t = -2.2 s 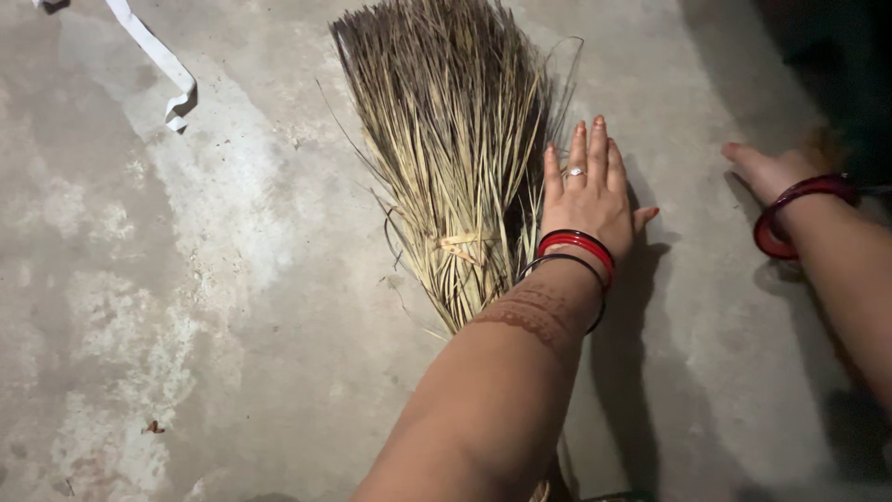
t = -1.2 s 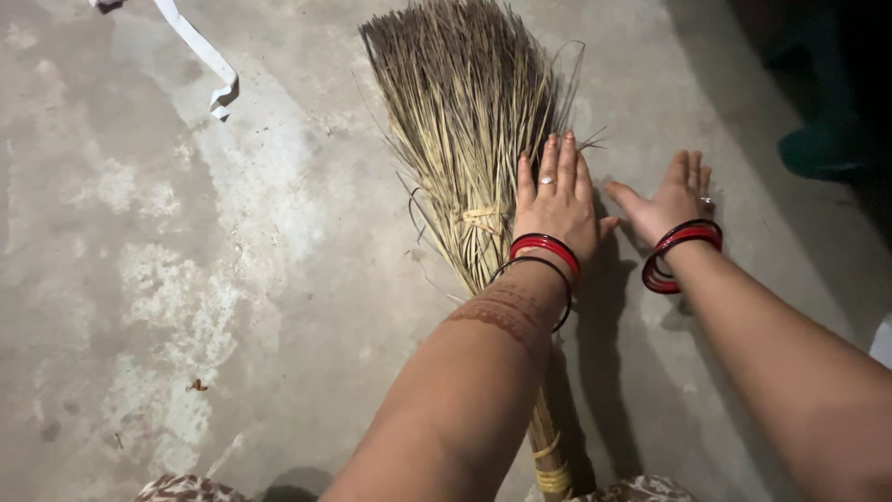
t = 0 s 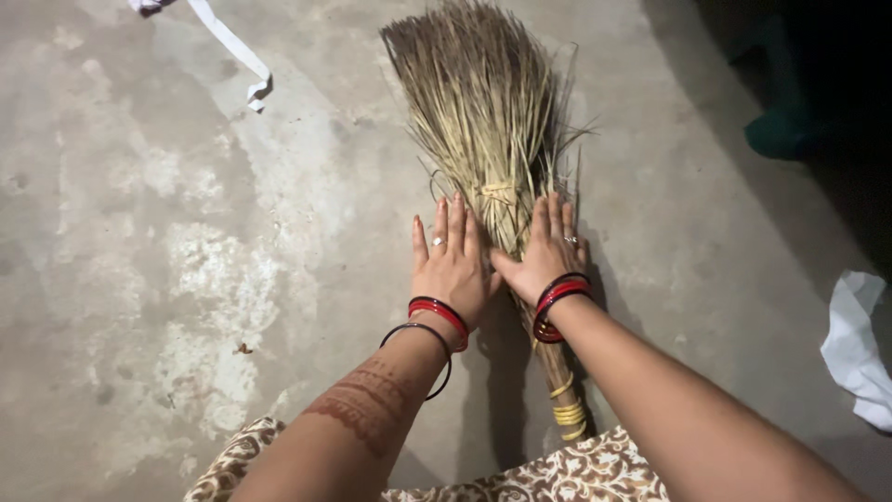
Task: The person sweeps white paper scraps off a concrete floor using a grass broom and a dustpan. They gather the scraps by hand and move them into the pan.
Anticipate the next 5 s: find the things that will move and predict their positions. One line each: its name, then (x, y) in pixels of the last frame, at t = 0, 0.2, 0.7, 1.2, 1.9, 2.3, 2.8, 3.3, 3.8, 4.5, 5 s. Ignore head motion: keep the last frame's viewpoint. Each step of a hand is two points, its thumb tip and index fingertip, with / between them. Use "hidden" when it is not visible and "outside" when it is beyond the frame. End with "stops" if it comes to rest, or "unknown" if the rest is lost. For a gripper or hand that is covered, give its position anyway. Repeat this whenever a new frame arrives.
grass broom: (499, 192) (499, 192) (499, 192) (499, 192) (499, 192) (496, 199) (499, 196) (438, 212) (500, 182) (442, 210) (496, 178)
left hand: (499, 274)/(465, 207) (494, 274)/(450, 209) (471, 280)/(425, 221) (483, 294)/(446, 230) (468, 282)/(427, 223) (465, 280)/(423, 222) (454, 279)/(410, 221) (444, 282)/(402, 221) (448, 280)/(405, 217) (431, 291)/(385, 231) (444, 288)/(401, 226)
right hand: (493, 256)/(546, 197) (493, 259)/(552, 201) (497, 278)/(547, 216) (512, 294)/(547, 235) (497, 279)/(542, 215) (496, 294)/(531, 219) (498, 296)/(533, 213) (454, 307)/(483, 223) (492, 283)/(536, 207) (453, 310)/(481, 231) (486, 280)/(532, 207)

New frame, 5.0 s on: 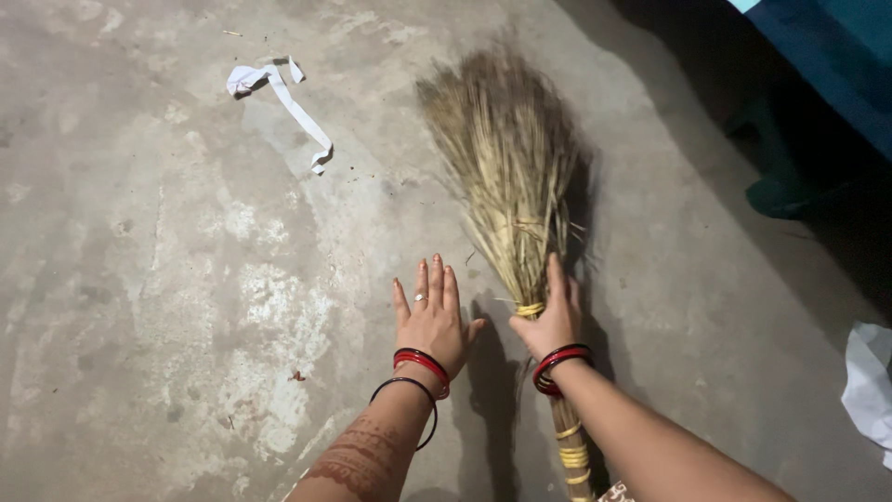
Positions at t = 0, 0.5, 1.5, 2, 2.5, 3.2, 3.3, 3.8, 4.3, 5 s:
grass broom: (525, 227) (506, 249) (462, 226) (453, 223) (388, 228) (451, 234) (480, 244) (450, 257) (411, 266) (470, 263)
narrow white paper strip: (291, 106) (291, 106) (291, 106) (291, 106) (267, 107) (223, 109) stops
left hand: (480, 322)/(444, 266) (469, 328)/(431, 275) (409, 335)/(368, 284) (397, 321)/(357, 272) (377, 316)/(328, 275) (400, 324)/(356, 280) (410, 325)/(368, 279) (405, 330)/(363, 285) (393, 330)/(356, 281) (423, 341)/(395, 281)
right hand: (516, 317)/(558, 253) (499, 338)/(535, 275) (459, 322)/(496, 256) (444, 312)/(482, 250) (395, 317)/(419, 248) (450, 327)/(485, 260) (468, 332)/(510, 270) (444, 350)/(478, 288) (414, 363)/(446, 295) (459, 357)/(501, 293)

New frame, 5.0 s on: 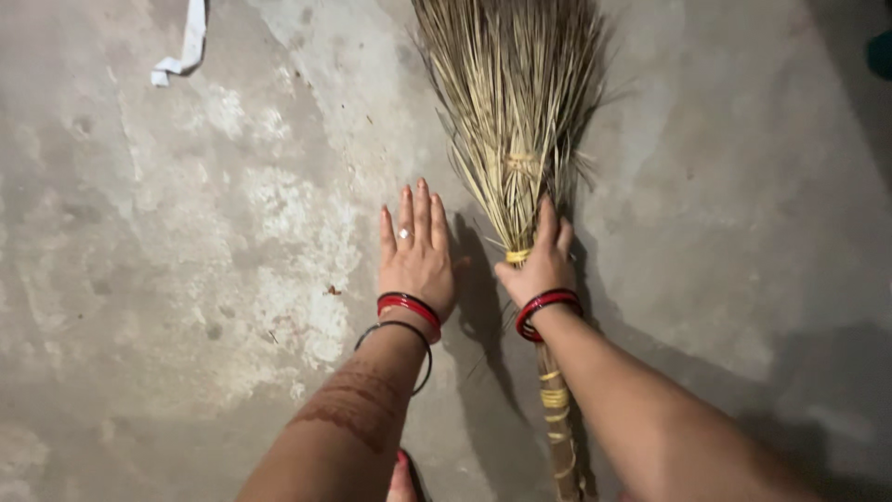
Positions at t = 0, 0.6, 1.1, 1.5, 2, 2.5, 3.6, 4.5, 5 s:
grass broom: (519, 165) (462, 191) (549, 238) (544, 238) (545, 232) (543, 243) (545, 246) (753, 335) (798, 348)
left hand: (466, 256)/(430, 191) (440, 278)/(411, 213) (482, 319)/(440, 264) (494, 310)/(456, 260) (499, 301)/(458, 249) (491, 306)/(456, 257) (491, 301)/(458, 246) (661, 431)/(651, 359) (690, 431)/(682, 358)
right hand: (501, 266)/(550, 196) (457, 288)/(496, 214) (523, 324)/(580, 264) (523, 322)/(570, 273) (524, 306)/(574, 253) (518, 324)/(568, 277) (522, 331)/(570, 281) (665, 413)/(760, 390) (696, 408)/(791, 395)

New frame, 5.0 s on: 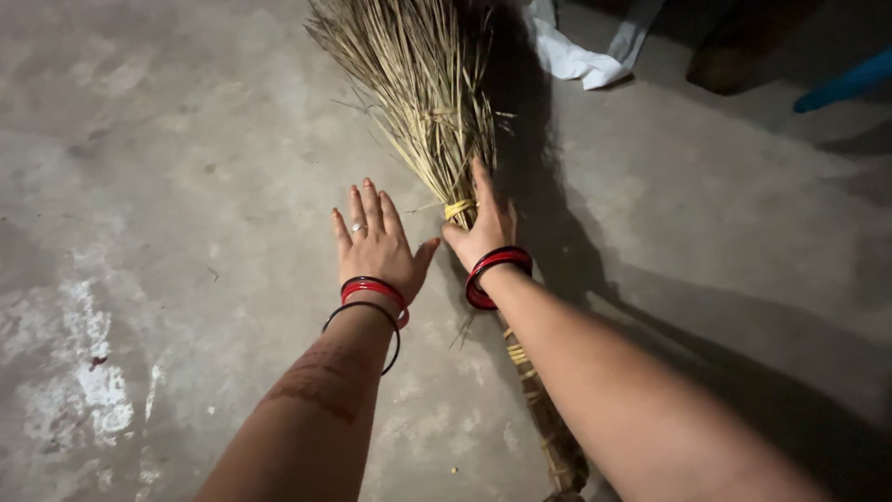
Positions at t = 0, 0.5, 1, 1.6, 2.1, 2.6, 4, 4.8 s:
grass broom: (440, 120) (499, 106) (548, 102) (587, 128) (508, 147) (400, 189) (369, 182) (226, 258)
wide folded white paper scrap: (585, 64) (585, 64) (585, 64) (565, 45) (547, 28) (408, 25) (283, 108) (134, 189)
left hand: (437, 240)/(377, 190) (487, 223)/(433, 168) (493, 217)/(438, 165) (514, 215)/(466, 164) (480, 209)/(429, 159) (423, 225)/(365, 177) (308, 277)/(242, 240) (238, 339)/(167, 307)
right hand: (448, 226)/(481, 158) (491, 219)/(532, 149) (524, 207)/(576, 145) (550, 217)/(608, 174) (499, 238)/(533, 181) (416, 283)/(436, 217) (378, 282)/(405, 215) (259, 355)/(278, 281)

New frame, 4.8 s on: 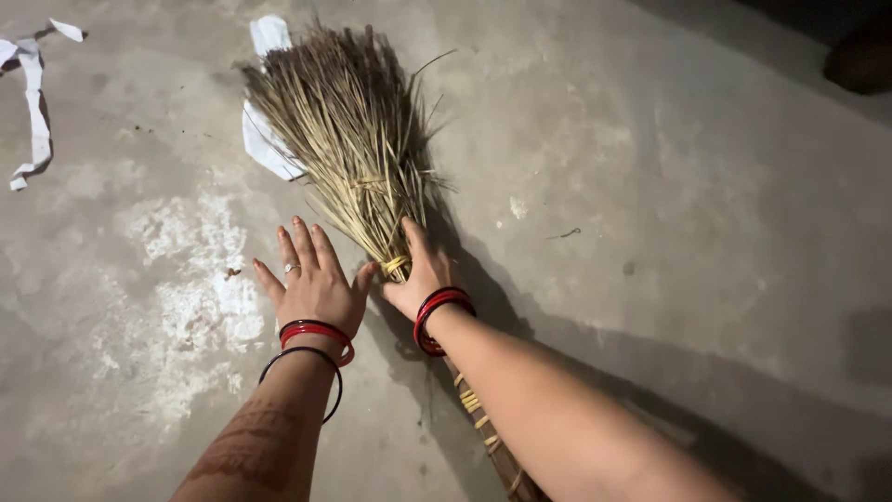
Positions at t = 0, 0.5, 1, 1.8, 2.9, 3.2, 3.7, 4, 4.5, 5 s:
grass broom: (368, 187) (456, 192) (490, 250) (355, 284) (509, 266) (472, 260) (386, 263) (349, 277) (469, 247) (427, 313)
wide folded white paper scrap: (265, 119) (347, 111) (438, 101) (228, 156) (441, 120) (385, 126) (282, 142) (222, 161) (353, 146) (323, 164)
left hand: (373, 265)/(311, 225) (416, 304)/(357, 261) (408, 333)/(352, 293) (336, 341)/(279, 307) (447, 386)/(397, 337) (420, 376)/(366, 330) (377, 380)/(324, 338) (355, 383)/(302, 345) (395, 395)/(344, 353) (391, 433)/(336, 391)
right hand: (385, 286)/(410, 217) (451, 308)/(493, 240) (462, 354)/(522, 300) (355, 391)/(398, 321) (479, 368)/(534, 315) (451, 366)/(497, 305) (384, 377)/(419, 304) (364, 389)/(395, 315) (447, 354)/(497, 296) (410, 438)/(458, 365)

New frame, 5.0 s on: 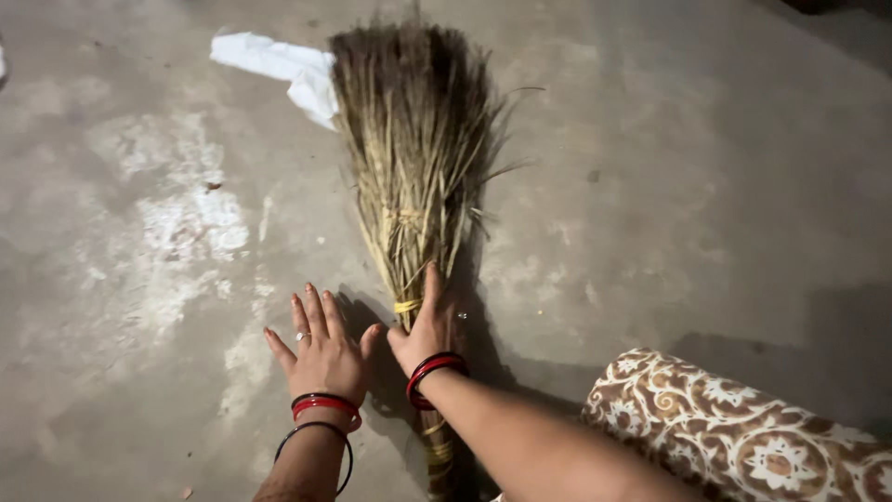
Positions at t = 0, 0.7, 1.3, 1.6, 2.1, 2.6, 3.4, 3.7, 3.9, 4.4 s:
grass broom: (404, 218) (320, 201) (408, 176) (365, 181) (291, 179) (272, 160) (271, 162) (272, 162) (270, 167) (265, 159)
wide folded white paper scrap: (295, 70) (166, 141) (298, 89) (239, 100) (150, 124) (124, 106) stops
left hand: (375, 326)/(321, 291) (323, 319)/(266, 290) (367, 297)/(308, 263) (357, 297)/(297, 269) (296, 285)/(232, 260) (282, 247)/(223, 224) (280, 248)/(233, 223) stops
right hand: (392, 331)/(435, 264) (326, 322)/(367, 246) (387, 284)/(439, 222) (366, 291)/(396, 225) (308, 280)/(331, 212) (289, 259)/(313, 196) (288, 250)/(309, 190) (287, 253)/(309, 192) (284, 255)/(305, 195) (278, 252)/(300, 190)

